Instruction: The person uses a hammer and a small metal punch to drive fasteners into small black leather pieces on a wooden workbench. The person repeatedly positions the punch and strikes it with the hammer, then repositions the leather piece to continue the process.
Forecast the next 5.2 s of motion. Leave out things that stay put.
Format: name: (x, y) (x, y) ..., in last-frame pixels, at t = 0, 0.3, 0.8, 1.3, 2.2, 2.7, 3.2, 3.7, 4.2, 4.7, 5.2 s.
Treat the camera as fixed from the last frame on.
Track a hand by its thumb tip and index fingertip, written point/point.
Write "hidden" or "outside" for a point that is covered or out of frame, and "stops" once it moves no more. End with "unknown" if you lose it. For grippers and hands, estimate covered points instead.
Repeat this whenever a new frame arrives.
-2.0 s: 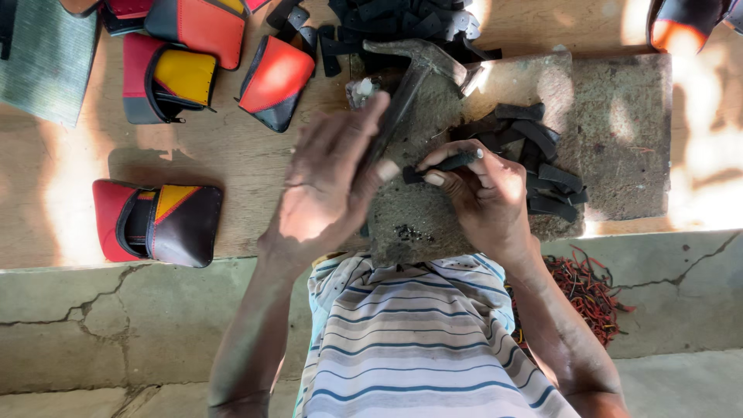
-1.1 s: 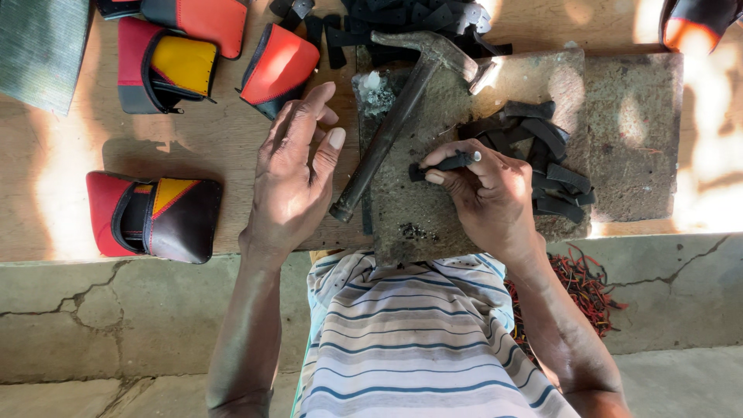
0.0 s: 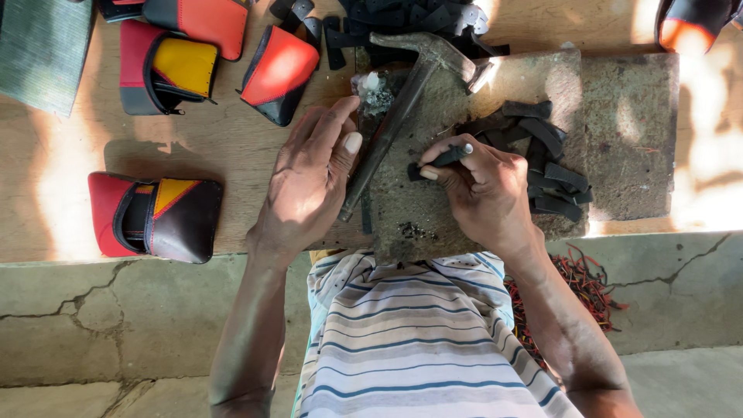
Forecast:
claw hammer: (399, 107) (399, 107) (398, 108) (354, 55) (365, 118) (373, 113) (357, 148) (344, 100) (336, 97) (428, 103) (400, 115)
small metal punch: (449, 156) (450, 163) (448, 161) (454, 160) (449, 163) (448, 166) (447, 167) (466, 147) (473, 154) (529, 147) (538, 152)
small black leather strip: (418, 172) (418, 172) (418, 172) (418, 172) (418, 172) (418, 172) (418, 172) (418, 172) (418, 172) (418, 172) (437, 188)
left hand: (359, 141)/(355, 100) (370, 141)/(360, 101) (384, 144)/(363, 112) (324, 129)/(306, 102) (292, 186)/(278, 114) (301, 175)/(331, 121) (299, 180)/(313, 123) (308, 158)/(300, 98) (307, 149)/(293, 100) (423, 155)/(419, 137) (416, 177)/(447, 157)
right hand: (438, 164)/(432, 158) (443, 165)/(435, 162) (453, 173)/(430, 163) (455, 176)/(433, 164) (457, 177)/(444, 172) (461, 183)/(447, 168) (448, 178)/(434, 160) (443, 157)/(442, 157) (450, 160)/(446, 159) (501, 151)/(499, 145) (509, 154)/(502, 144)

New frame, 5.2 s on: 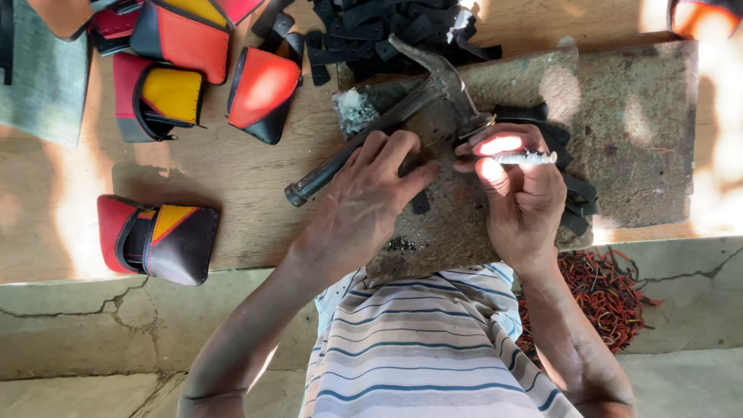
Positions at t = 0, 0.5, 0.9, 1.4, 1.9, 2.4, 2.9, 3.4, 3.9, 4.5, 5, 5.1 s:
claw hammer: (389, 121) (389, 121) (389, 121) (389, 121) (389, 121) (389, 121) (389, 121) (389, 121) (389, 121) (370, 119) (311, 117) (319, 127)
small metal punch: (513, 159) (503, 158) (465, 159) (437, 162) (430, 163) (429, 162) (426, 168) (426, 169) (426, 165) (426, 161) (422, 168) (420, 170)
small black leather strip: (418, 197) (419, 184) (415, 179) (402, 179) stops
left hand: (398, 187)/(427, 165) (409, 200)/(398, 181) (402, 194)/(396, 171) (301, 162)/(298, 148) (286, 166)/(282, 152) (292, 162)/(289, 151) (296, 154)/(298, 144) (305, 153)/(307, 140) (355, 144)/(338, 128) (348, 149)/(331, 128) (280, 170)/(264, 130) (273, 184)/(266, 135)
right hand: (482, 162)/(478, 151) (474, 162)/(487, 150) (444, 170)/(443, 160) (417, 174)/(414, 162) (406, 174)/(411, 165) (404, 172)/(410, 164) (406, 177)/(407, 171) (406, 178)/(408, 172) (425, 180)/(402, 171) (429, 179)/(404, 167) (426, 181)/(405, 174) (435, 183)/(406, 179)

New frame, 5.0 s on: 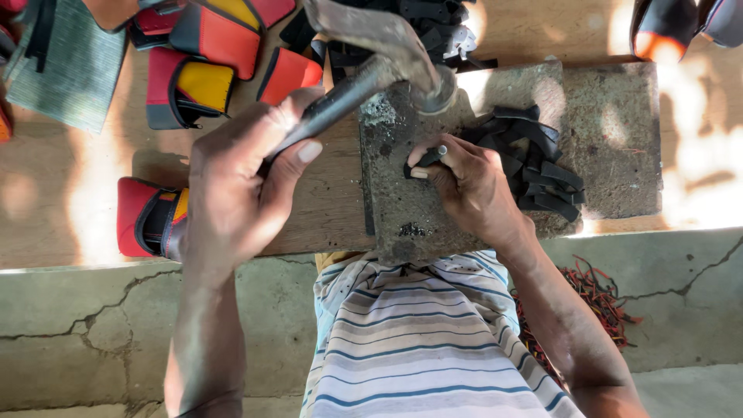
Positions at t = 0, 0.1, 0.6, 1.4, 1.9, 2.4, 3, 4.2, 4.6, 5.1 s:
claw hammer: (339, 102) (349, 110) (302, 45) (371, 94) (389, 127) stops
small metal punch: (432, 157) (430, 159) (433, 158) (438, 159) (487, 157) (479, 189) (486, 190) (530, 174) (551, 158) (461, 145)
small black leather strip: (409, 171) (409, 171) (409, 171) (409, 171) (409, 171) (437, 173) hidden hidden hidden hidden
small black leather strip: hidden hidden hidden hidden hidden hidden hidden (446, 154) (446, 157) (421, 171)
left hand: (316, 142)/(306, 103) (310, 153)/(312, 104) (295, 157)/(301, 120) (355, 139)/(357, 87) (385, 148)/(378, 125) (418, 180)/(429, 154) (425, 172)/(438, 156) (423, 153)/(433, 134) (431, 193)/(437, 152) (475, 256)/(455, 191)
right hand: (435, 170)/(417, 162) (444, 172)/(418, 166) (441, 174)/(427, 161) (431, 174)/(421, 162) (475, 160)/(458, 158) (460, 189)/(463, 175) (464, 188)/(466, 175) (501, 177)/(505, 164) (524, 165)/(523, 157) (441, 154)/(442, 156)

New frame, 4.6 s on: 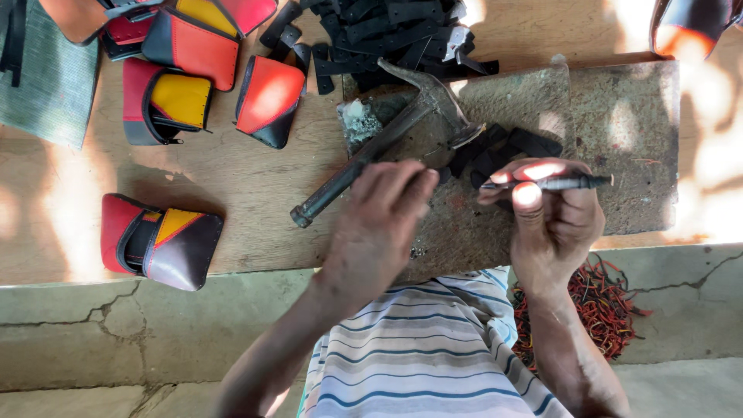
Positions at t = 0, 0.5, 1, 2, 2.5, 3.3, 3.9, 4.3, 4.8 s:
claw hammer: (385, 139) (385, 139) (385, 139) (385, 139) (385, 139) (353, 116) (340, 166) (323, 115) (360, 186)
small metal punch: (555, 182) (457, 164) (448, 162) (441, 166) (432, 169) stops
small black leather strip: (441, 175) (417, 186) (412, 184) stops
left hand: (427, 210)/(433, 167) (472, 274)/(452, 207) (464, 275)/(451, 211) (458, 276)/(447, 219) (392, 217)/(396, 193) (345, 154)/(325, 157) (305, 198)/(321, 148) (278, 165)/(284, 125) (271, 210)/(300, 156)
right hand: (524, 190)/(525, 179) (435, 172)/(437, 174) (425, 176)/(427, 173) (419, 178)/(417, 174) (430, 180)/(416, 171) (419, 176)/(417, 173) (424, 181)/(420, 170) (432, 178)/(431, 181) (439, 184)/(421, 175)

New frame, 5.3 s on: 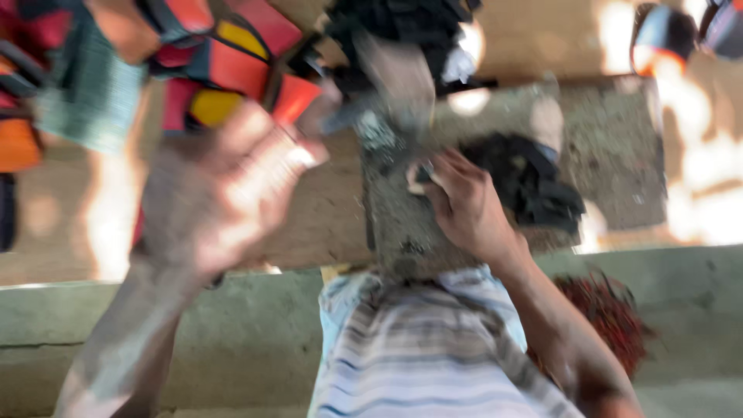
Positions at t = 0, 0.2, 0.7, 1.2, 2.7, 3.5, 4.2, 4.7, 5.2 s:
claw hammer: (342, 118) (367, 78) (397, 106) (393, 117) (393, 117) (393, 117) (393, 117) (397, 120) (361, 87)
small metal punch: (424, 174) (428, 167) (435, 161) (442, 135) (458, 159) (443, 159) (440, 164) (429, 164) (434, 166)
gray square work slab: (469, 179) (469, 179) (469, 179) (458, 162) (463, 167) stops
left hand: (304, 148)/(314, 126) (361, 111)/(359, 62) (401, 160)/(380, 115) (417, 271)/(403, 202) (407, 193)/(410, 133) (405, 241)/(416, 199) (366, 209)/(374, 191) (391, 155)/(359, 132) (325, 143)/(317, 127)
right hand: (431, 182)/(415, 170) (431, 184)/(419, 173) (424, 170)/(419, 158) (421, 146)/(422, 140) (440, 172)/(436, 163) (424, 168)/(430, 158) (452, 179)/(422, 161) (438, 179)/(414, 163) (442, 181)/(418, 165)

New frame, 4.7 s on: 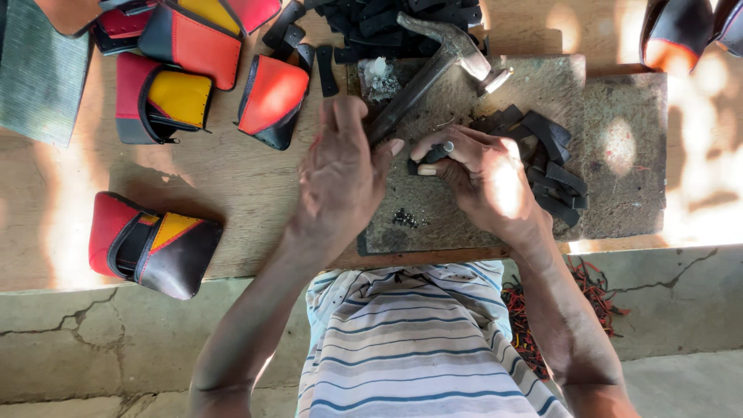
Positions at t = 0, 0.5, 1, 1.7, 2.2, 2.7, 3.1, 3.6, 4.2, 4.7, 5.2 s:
claw hammer: (403, 102) (368, 65) (382, 109) (363, 122) (395, 111) (398, 98) stops
small metal punch: (437, 152) (442, 154) (438, 150) (430, 158) (458, 138) (487, 132) (476, 199) (486, 202) (513, 191) (504, 176) (468, 146)
small black leather strip: (414, 167) (414, 167) (414, 167) (414, 167) (414, 167) (432, 162) (440, 165) hidden hidden hidden hidden
small black leather strip: hidden hidden hidden hidden hidden hidden hidden hidden (494, 109) (443, 146) (423, 159)
left hand: (394, 140)/(360, 115) (324, 128)/(315, 110) (280, 129)/(260, 94) (300, 163)/(290, 128) (364, 155)/(343, 145) (413, 178)/(413, 150) (423, 179)/(428, 155) (476, 139)/(471, 123) (466, 155)/(484, 117) (426, 170)/(432, 120) (413, 175)/(416, 101)
right hand: (445, 168)/(421, 150) (450, 169)/(425, 153) (435, 165)/(431, 157) (439, 173)/(424, 159) (443, 155)/(437, 142) (461, 139)/(460, 131) (449, 199)/(455, 189) (457, 203)/(467, 187) (486, 192)/(490, 181) (479, 179)/(489, 167) (451, 156)/(451, 141)

